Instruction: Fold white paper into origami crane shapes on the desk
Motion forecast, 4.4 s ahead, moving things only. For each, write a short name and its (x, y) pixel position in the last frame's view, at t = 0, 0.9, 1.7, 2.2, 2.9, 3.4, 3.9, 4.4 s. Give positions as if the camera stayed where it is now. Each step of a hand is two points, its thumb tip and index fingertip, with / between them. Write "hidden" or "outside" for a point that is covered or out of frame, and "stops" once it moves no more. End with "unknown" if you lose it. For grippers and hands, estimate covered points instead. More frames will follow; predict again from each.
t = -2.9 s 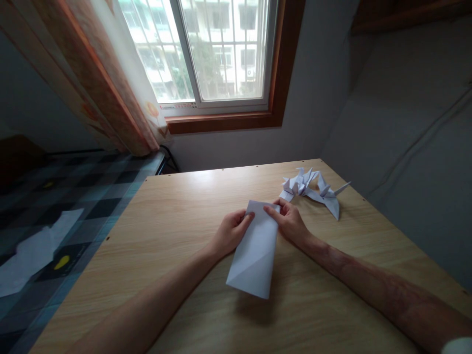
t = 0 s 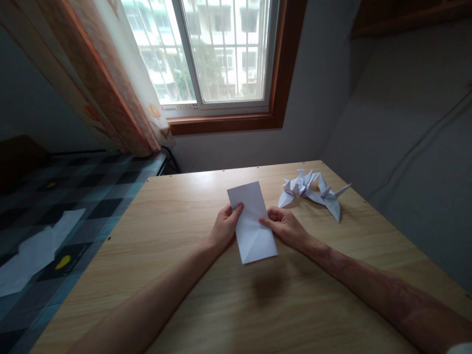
folded white paper sheet: (251, 222) (235, 213) (250, 238) (256, 245) (256, 248) (258, 247) (252, 241) (253, 231)
left hand: (246, 204)/(247, 206) (226, 196)/(227, 202) (245, 205)/(245, 212) (252, 214)/(253, 219) (252, 214)/(255, 213) (252, 213)/(253, 215) (249, 208)/(250, 213) (251, 211)/(250, 208)
right hand: (260, 220)/(260, 221) (257, 232)/(254, 223) (259, 223)/(265, 238) (265, 212)/(268, 230) (265, 210)/(270, 224) (265, 209)/(269, 216) (262, 213)/(262, 216) (260, 218)/(261, 214)

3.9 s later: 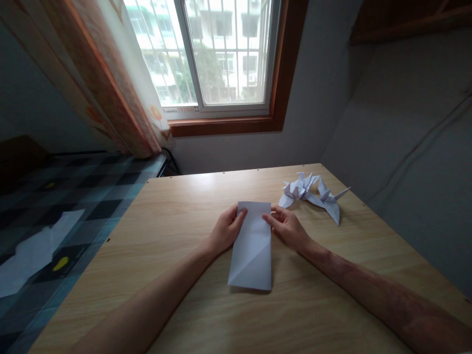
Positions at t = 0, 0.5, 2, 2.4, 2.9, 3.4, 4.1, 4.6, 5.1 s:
folded white paper sheet: (252, 244) (254, 234) (236, 212) (253, 230) (259, 228) (254, 214) (238, 206) (241, 207) (255, 225)
left hand: (249, 210)/(251, 215) (251, 213)/(251, 210) (226, 196)/(225, 196) (247, 208)/(250, 207) (252, 213)/(253, 215) (252, 214)/(253, 213) (239, 202)/(239, 207) (242, 204)/(241, 209) (255, 221)/(254, 232)
right hand: (263, 216)/(263, 219) (260, 221)/(261, 217) (267, 228)/(278, 237) (261, 220)/(265, 228) (267, 213)/(271, 227) (264, 216)/(264, 227) (257, 228)/(260, 233) (274, 219)/(271, 225) (266, 216)/(266, 225)

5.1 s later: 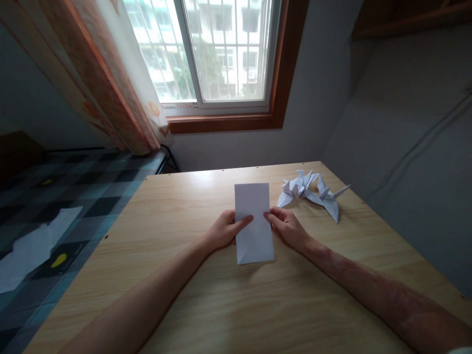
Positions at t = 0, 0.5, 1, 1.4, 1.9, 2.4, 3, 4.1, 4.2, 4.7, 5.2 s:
folded white paper sheet: (254, 222) (254, 235) (255, 239) (252, 230) (254, 204) (244, 197) (257, 199) (253, 215) (250, 214) (252, 213) (252, 226)
left hand: (254, 218)/(252, 229) (257, 230)/(252, 239) (256, 222)/(256, 229) (249, 210)/(249, 218) (245, 206)/(243, 209) (238, 200)/(236, 204) (245, 206)/(244, 206) (249, 227)/(246, 229) (249, 229)/(248, 231) (251, 229)/(249, 233) (253, 222)/(250, 216)
right hand: (265, 213)/(265, 223) (275, 201)/(276, 218) (276, 200)/(278, 215) (266, 209)/(265, 213) (263, 213)/(264, 213) (259, 221)/(258, 222) (267, 209)/(271, 196) (266, 221)/(268, 225) (265, 219)/(267, 220) (265, 213)/(267, 217) (265, 221)/(262, 227)

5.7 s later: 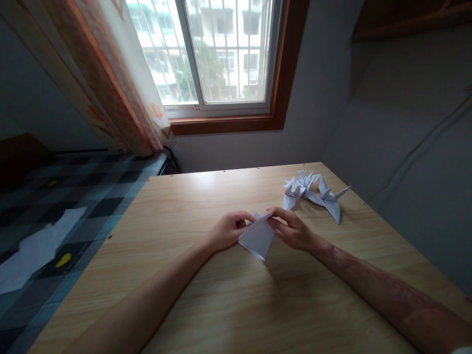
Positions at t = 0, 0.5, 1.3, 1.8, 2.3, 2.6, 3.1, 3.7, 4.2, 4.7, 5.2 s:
folded white paper sheet: (257, 236) (254, 230) (248, 228) (257, 234) (259, 234) (259, 236) (260, 236) (266, 236) (266, 235) (268, 234) (267, 228)
left hand: (259, 230)/(258, 228) (251, 214)/(251, 213) (251, 216)/(249, 215) (256, 222)/(257, 222) (256, 221)/(259, 221) (257, 222)/(257, 223) (256, 219)/(258, 221) (258, 225)/(254, 221) (260, 223)/(255, 229) (261, 224)/(255, 232) (259, 220)/(254, 228)
right hand: (270, 219)/(267, 224) (267, 224)/(267, 230) (262, 229)/(260, 230) (263, 221)/(268, 229) (267, 216)/(266, 223) (266, 216)/(269, 222) (266, 216)/(268, 222) (268, 215)/(271, 219) (269, 214)/(271, 218) (270, 214)/(272, 217) (270, 214)/(270, 209)

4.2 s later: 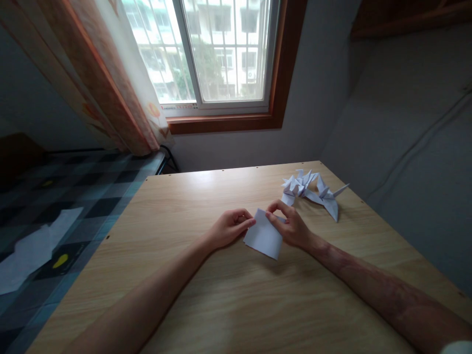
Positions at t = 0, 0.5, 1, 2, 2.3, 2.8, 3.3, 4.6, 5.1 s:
folded white paper sheet: (265, 234) (266, 232) (265, 227) (263, 226) (262, 226) (261, 225) stops
left hand: (258, 222)/(254, 228) (260, 223)/(254, 230) (257, 219)/(252, 227) (254, 215)/(253, 218) (253, 214)/(251, 219) (253, 212)/(251, 218) (248, 209)/(248, 213) stops
right hand: (268, 213)/(269, 217) (269, 213)/(271, 216) (268, 213)/(269, 208) (267, 212)/(269, 205) (267, 211)/(267, 206) (267, 212)/(268, 205) (267, 210)/(265, 210) (272, 205)/(272, 218) (270, 206)/(272, 217)

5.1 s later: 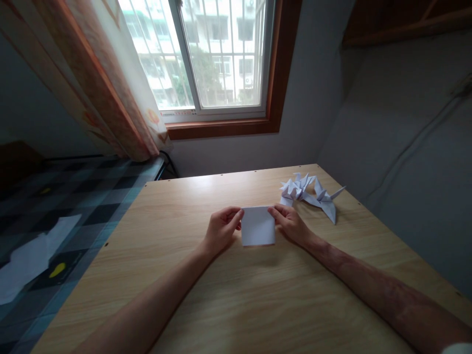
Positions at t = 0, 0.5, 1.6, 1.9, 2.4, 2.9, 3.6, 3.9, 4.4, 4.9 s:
folded white paper sheet: (258, 226) (257, 226) (251, 220) (251, 220) (249, 217) (254, 224) (257, 229) stops
left hand: (246, 212)/(246, 215) (248, 215)/(246, 226) (242, 208)/(240, 221) (240, 208)/(241, 218) (238, 206)/(240, 212) (244, 210)/(243, 222) (249, 214)/(245, 226) (250, 215)/(245, 227) (249, 215)/(245, 227) (254, 221)/(253, 228)
right hand: (269, 209)/(271, 221) (267, 212)/(268, 221) (260, 227)/(257, 218) (260, 228)/(258, 221) (259, 226)/(262, 229) (266, 215)/(270, 230) (268, 213)/(272, 227) (269, 210)/(271, 223) (264, 217)/(263, 218) (264, 219)/(264, 220)

